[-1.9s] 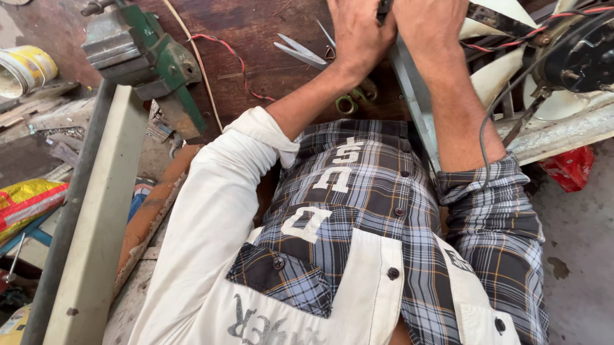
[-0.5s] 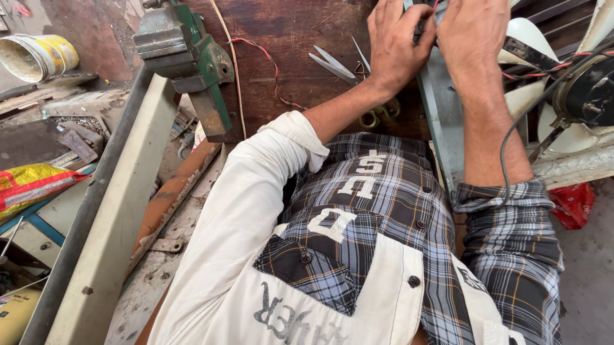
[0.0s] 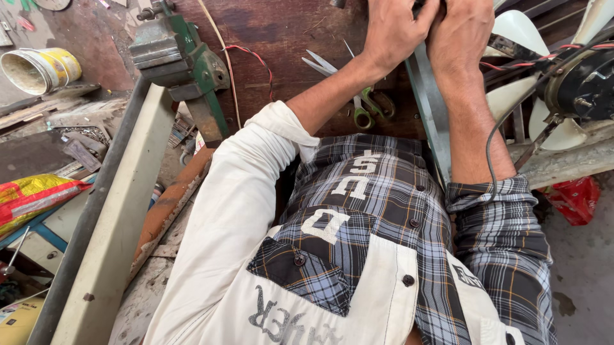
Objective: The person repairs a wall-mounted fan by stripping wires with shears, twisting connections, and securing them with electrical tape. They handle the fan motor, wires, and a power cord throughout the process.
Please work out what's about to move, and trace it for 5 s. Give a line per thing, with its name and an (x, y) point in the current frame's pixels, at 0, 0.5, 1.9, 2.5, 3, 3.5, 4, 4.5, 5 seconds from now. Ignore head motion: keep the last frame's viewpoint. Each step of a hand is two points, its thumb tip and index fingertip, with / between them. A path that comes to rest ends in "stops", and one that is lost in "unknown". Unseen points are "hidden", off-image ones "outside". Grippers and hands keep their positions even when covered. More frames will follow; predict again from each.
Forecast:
metal-framed fan with white blades: (547, 81) (548, 79) (530, 63) (507, 66) (529, 51) (537, 45) (528, 56) (534, 54) (539, 51)
right hand: outside outside (437, 4)/outside outside outside outside (439, 5)/outside outside (440, 2)/outside

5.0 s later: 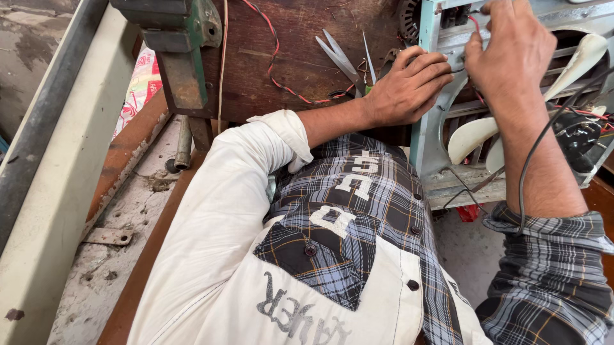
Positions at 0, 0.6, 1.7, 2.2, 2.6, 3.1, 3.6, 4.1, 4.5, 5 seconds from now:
metal-framed fan with white blades: (542, 105) (547, 109) (529, 114) (529, 120) (533, 118) (535, 117) (523, 116) (541, 113) stops
left hand: (435, 93)/(449, 74) (464, 51)/(447, 30) (468, 25)/(467, 18) (457, 15)/(440, 28) unknown
right hand: (475, 35)/(482, 24) (477, 53)/(462, 35) (465, 23)/(468, 25) (463, 15)/(469, 35) (462, 30)/(476, 26) (468, 25)/(474, 20) (475, 15)/(473, 21) (502, 23)/(500, 16) (477, 28)/(481, 17) (496, 15)/(480, 22)

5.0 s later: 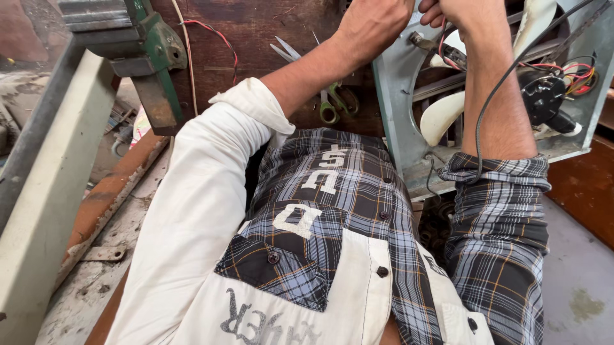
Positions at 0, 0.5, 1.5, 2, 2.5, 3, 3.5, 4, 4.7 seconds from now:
metal-framed fan with white blades: (523, 81) (509, 86) (503, 94) (504, 95) (514, 79) (554, 69) stops
white power cord: hidden hidden hidden hidden hidden outside outside outside (541, 43)
right hand: outside (422, 25)/(426, 23) (410, 32)/(415, 30) (395, 52)/(399, 35) (398, 62)/(401, 43) outside outside (456, 76)/(459, 60) (402, 102)/(402, 87)

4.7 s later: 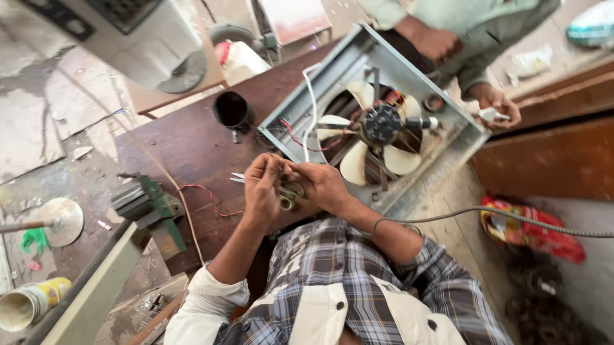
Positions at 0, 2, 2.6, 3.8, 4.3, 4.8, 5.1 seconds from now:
white power cord: (311, 120) (188, 185) (281, 94) (200, 157) (220, 235) (210, 232) (205, 230)
left hand: (276, 159)/(282, 166) (49, 195)/(53, 192) (178, 171)/(183, 169) outside unknown
right hand: (292, 178)/(291, 172) (200, 99)/(186, 102) (186, 137)/(178, 118) unknown

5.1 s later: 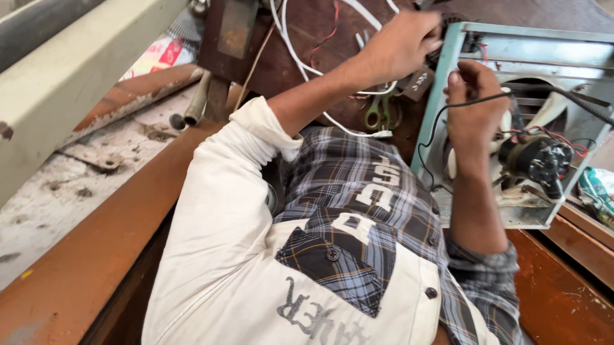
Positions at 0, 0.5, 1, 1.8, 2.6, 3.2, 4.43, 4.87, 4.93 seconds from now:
white power cord: (305, 69) (338, 12) (338, 12) (338, 12) (338, 12) (338, 12) (338, 12) (368, 5) (372, 5)
left hand: (440, 40)/(433, 33) (430, 42)/(436, 40) (429, 50)/(443, 17) (426, 42)/outside (437, 51)/outside (434, 39)/outside (429, 33)/outside (433, 46)/outside (426, 47)/(446, 3)
right hand: (455, 77)/(463, 64) (462, 79)/(465, 71) (459, 63)/(461, 48) (460, 47)/(460, 43) (458, 51)/(466, 43) (460, 52)/(463, 49) (456, 53)/(463, 58) (469, 60)/(471, 64) (480, 68)/(483, 71)

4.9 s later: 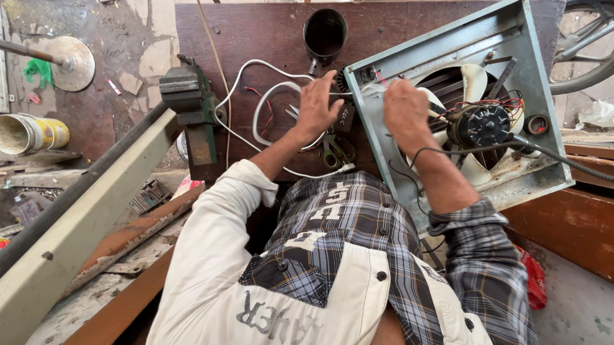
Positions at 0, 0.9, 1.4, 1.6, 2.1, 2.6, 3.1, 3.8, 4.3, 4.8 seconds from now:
white power cord: (259, 105) (311, 118) (317, 120) (315, 126) (314, 96) (319, 99) (323, 99) (334, 95) (329, 99) (321, 100)
left hand: (339, 103)/(332, 74) (400, 176)/(412, 157) (266, 96)/(292, 100) (264, 95)/(294, 100) (355, 144)/(360, 107) (353, 150)/(357, 146) (347, 144)/(351, 148) (348, 141)/(351, 142) (359, 138)/(366, 135) (352, 130)/(355, 133)
right hand: (394, 95)/(398, 95) (412, 168)/(427, 163) (355, 119)/(354, 114) (371, 104)/(368, 98) (360, 145)/(361, 128) (357, 145)/(357, 141) (358, 144)/(356, 143) (360, 147)/(358, 143) (376, 140)/(372, 136) (368, 145)/(367, 142)

